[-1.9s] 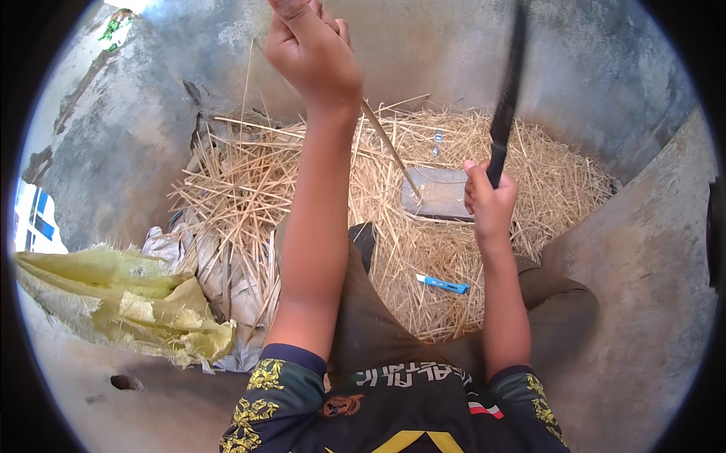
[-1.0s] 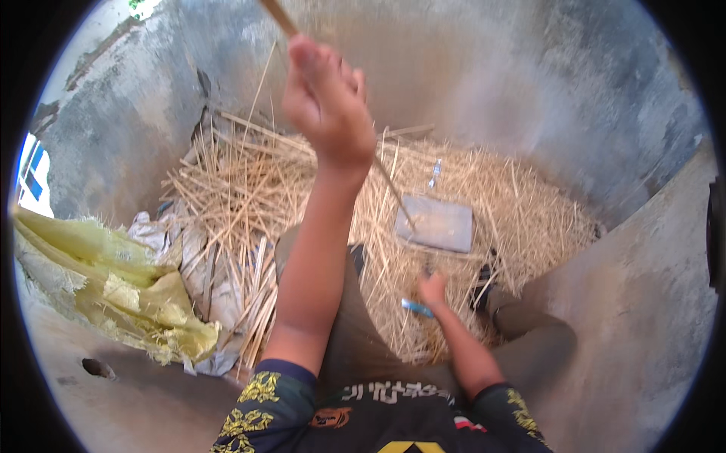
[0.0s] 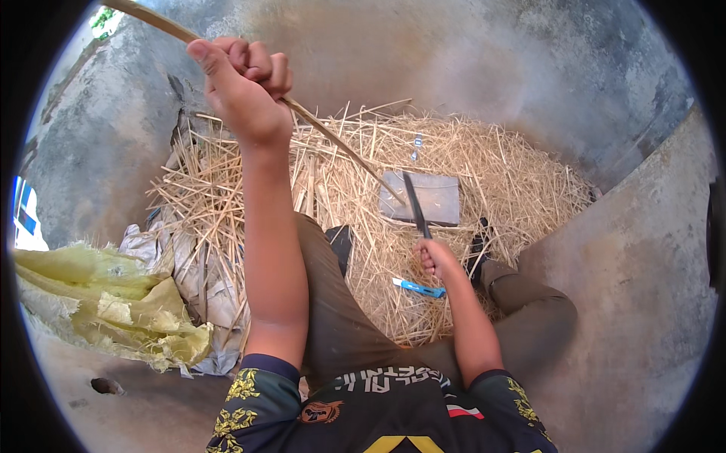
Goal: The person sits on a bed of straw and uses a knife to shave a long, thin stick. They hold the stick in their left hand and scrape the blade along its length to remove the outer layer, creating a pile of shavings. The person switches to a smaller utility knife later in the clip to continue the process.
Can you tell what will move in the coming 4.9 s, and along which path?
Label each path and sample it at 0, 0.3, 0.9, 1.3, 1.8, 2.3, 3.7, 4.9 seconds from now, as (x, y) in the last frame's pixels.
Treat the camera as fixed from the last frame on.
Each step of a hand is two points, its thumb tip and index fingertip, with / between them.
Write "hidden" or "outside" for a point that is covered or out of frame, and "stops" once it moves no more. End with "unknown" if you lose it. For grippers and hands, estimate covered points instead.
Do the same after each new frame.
long thin bamboo stick: (311, 118) (311, 125) (323, 120) (344, 123) (345, 125) (349, 126) (369, 133) (372, 135)
large black-handled knife: (417, 213) (406, 179) (423, 210) (482, 176) (492, 193) (414, 227) (413, 234) (433, 222)
left hand: (187, 46)/(242, 63) (189, 49)/(242, 61) (226, 41)/(279, 63) (220, 50)/(281, 86) (221, 54)/(282, 89) (233, 49)/(290, 88) (260, 41)/(322, 87) (253, 45)/(321, 93)
right hand: (420, 245)/(422, 251) (412, 220)/(417, 225) (426, 229)/(429, 236) (447, 197)/(447, 216) (442, 213)/(437, 222) (412, 237)/(412, 250) (407, 253)/(407, 265) (424, 232)/(423, 244)

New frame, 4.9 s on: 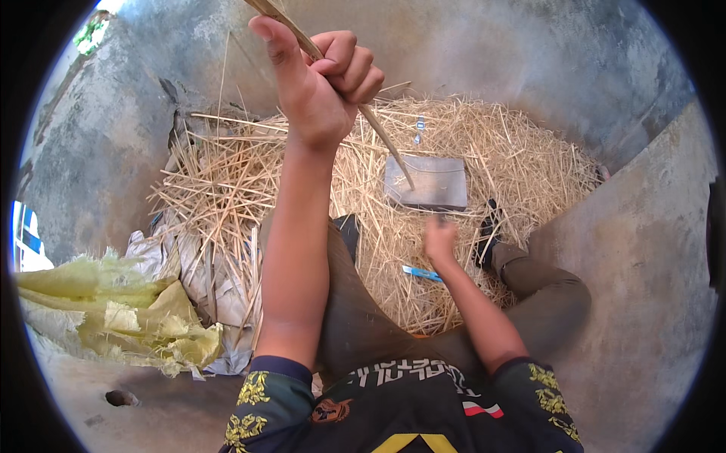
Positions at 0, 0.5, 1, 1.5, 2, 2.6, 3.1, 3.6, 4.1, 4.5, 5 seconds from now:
long thin bamboo stick: (371, 118) (356, 116) (354, 110) (340, 108) (352, 111) (365, 113) (385, 120) (388, 118) (375, 107) (370, 112) (365, 109)
large black-handled knife: (440, 206) (417, 211) (422, 211) (457, 166) (428, 209) (445, 205) (452, 204) (459, 176) (449, 201) (436, 216) (427, 203)
left hand: (234, 34)/(313, 79) (241, 28)/(307, 75) (238, 25)/(301, 72) (197, 53)/(273, 76) (213, 40)/(285, 72) (221, 38)/(296, 79) (227, 48)/(309, 88) (230, 34)/(312, 79) (230, 26)/(310, 68) (215, 37)/(300, 69) (213, 39)/(289, 72)
right hand: (431, 217)/(431, 229) (421, 228)/(423, 239) (418, 239)/(421, 247) (432, 202)/(434, 217) (428, 235)/(429, 248) (452, 231)/(455, 239) (450, 228)/(454, 239) (451, 215)/(452, 222) (444, 223)/(449, 235) (437, 237)/(441, 247) (428, 231)/(433, 242)

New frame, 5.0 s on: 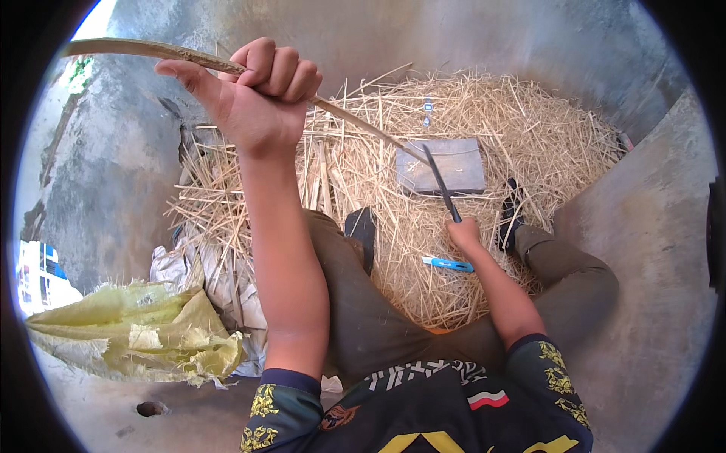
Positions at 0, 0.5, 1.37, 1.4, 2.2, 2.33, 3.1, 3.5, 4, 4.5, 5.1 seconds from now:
long thin bamboo stick: (334, 109) (336, 106) (322, 117) (321, 116) (342, 116) (337, 120) (343, 121) (329, 123) (324, 113) (338, 115) (352, 125)
large black-handled knife: (442, 188) (446, 189) (470, 131) (477, 124) (458, 189) (455, 215) (459, 217) (463, 145) (463, 172) (462, 169) (475, 143)
left hand: (151, 81)/(243, 87) (158, 65)/(256, 77) (147, 77)/(247, 90) (146, 77)/(246, 90) (164, 61)/(266, 84) (162, 65)/(265, 87) (165, 61)/(272, 86) (153, 66)/(269, 86) (153, 79)/(251, 90) (153, 76)/(260, 88) (154, 81)/(269, 97)
right hand: (446, 217)/(452, 228) (455, 219)/(462, 224) (470, 181)/(473, 194) (469, 182)/(472, 196) (454, 215)/(459, 223) (454, 234)/(463, 240) (456, 241)/(462, 250) (460, 192)/(462, 204) (465, 208)/(468, 220) (462, 205)/(465, 216) (461, 191)/(463, 203)

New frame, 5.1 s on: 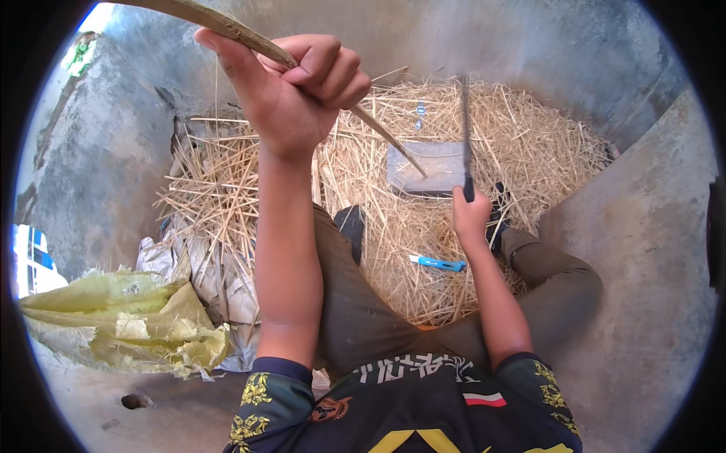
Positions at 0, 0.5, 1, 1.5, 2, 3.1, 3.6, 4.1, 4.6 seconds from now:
long thin bamboo stick: (363, 114) (355, 111) (349, 109) (344, 110) (348, 109) (355, 112) (356, 109) (337, 103) (336, 110)
large black-handled knife: (467, 147) (483, 135) (447, 186) (440, 171) (449, 169) (445, 181) (457, 183) (447, 208) (466, 132)
left hand: (184, 51)/(288, 82) (174, 50)/(274, 81) (177, 53)/(272, 79) (180, 48)/(271, 79) (185, 48)/(276, 78) (179, 61)/(269, 87) (179, 61)/(273, 87) (178, 57)/(262, 82) (199, 40)/(265, 74)
right hand: (452, 193)/(453, 204) (462, 185)/(462, 202) (448, 217)/(456, 225) (448, 209)/(454, 216) (451, 204)/(457, 210) (448, 209)/(454, 217) (454, 214)/(458, 222) (445, 236)/(450, 244) (456, 180)/(457, 194)

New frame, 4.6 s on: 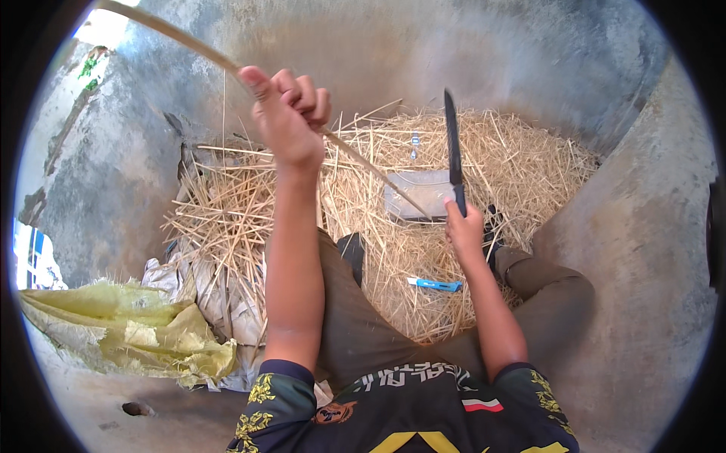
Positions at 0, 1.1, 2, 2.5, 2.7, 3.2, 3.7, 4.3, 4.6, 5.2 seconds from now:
long thin bamboo stick: (339, 143) (304, 144) (376, 169) (450, 177) (445, 164) (396, 210) (345, 172) (311, 136) (322, 150) (371, 135)
large black-handled knife: (455, 159) (457, 247) (457, 247) (457, 247) (457, 247) (457, 247) (457, 247) (453, 244) (459, 232) (592, 209)
small blue utility knife: (436, 284) (425, 282) (508, 131) (516, 120) (518, 126) (421, 197) (420, 271) stops
left hand: (229, 78)/(281, 111) (154, 116)/(215, 120) (305, 227)/(359, 216) (349, 307)/(348, 302) (365, 302)/(368, 307) (378, 280)/(383, 253) (296, 167)/(359, 174) (184, 122)/(248, 80) (130, 174)/(229, 158) (178, 78)/(285, 106)
right hand: (448, 203)/(449, 216) (433, 289)/(434, 278) (494, 99)/(487, 115) (501, 89)/(492, 108) (505, 89)/(490, 109) (422, 208)/(434, 210) (459, 269)/(472, 262) (468, 268)/(478, 264) (461, 249)/(469, 252) (501, 208)/(489, 220)

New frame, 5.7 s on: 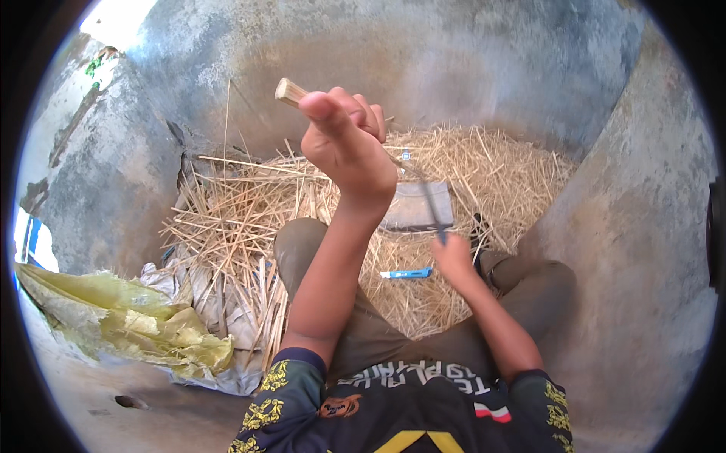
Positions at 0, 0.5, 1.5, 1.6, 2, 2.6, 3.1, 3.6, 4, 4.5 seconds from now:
long thin bamboo stick: (391, 157) (373, 169) (336, 159) (331, 165) (315, 165) (316, 189) (348, 177) (310, 211) (337, 214) (350, 230)
large black-handled knife: (433, 211) (437, 173) (416, 195) (414, 197) (429, 204) (458, 148) (411, 213) (453, 245) stops
small blue utility knife: (407, 274) (407, 274) (407, 274) (407, 274) (407, 274) (407, 274) (407, 274) (391, 276) (424, 283) (456, 216)
left hand: (287, 109)/(344, 135) (269, 151)/(327, 159) (288, 174)/(348, 173) (287, 184)/(344, 181) (285, 180)/(334, 181) (283, 207)/(337, 196) (196, 220)/(276, 199) (89, 330)/(142, 332) (122, 332)/(162, 334) (157, 338)/(182, 342)
right hand: (440, 226)/(443, 228) (448, 215)/(450, 230) (461, 228)/(454, 240) (421, 239)/(425, 249) (434, 231)/(440, 235) (434, 213)/(438, 214) (420, 233)/(425, 233) (406, 276)/(403, 266) (403, 286)/(402, 276) (462, 174)/(449, 176)

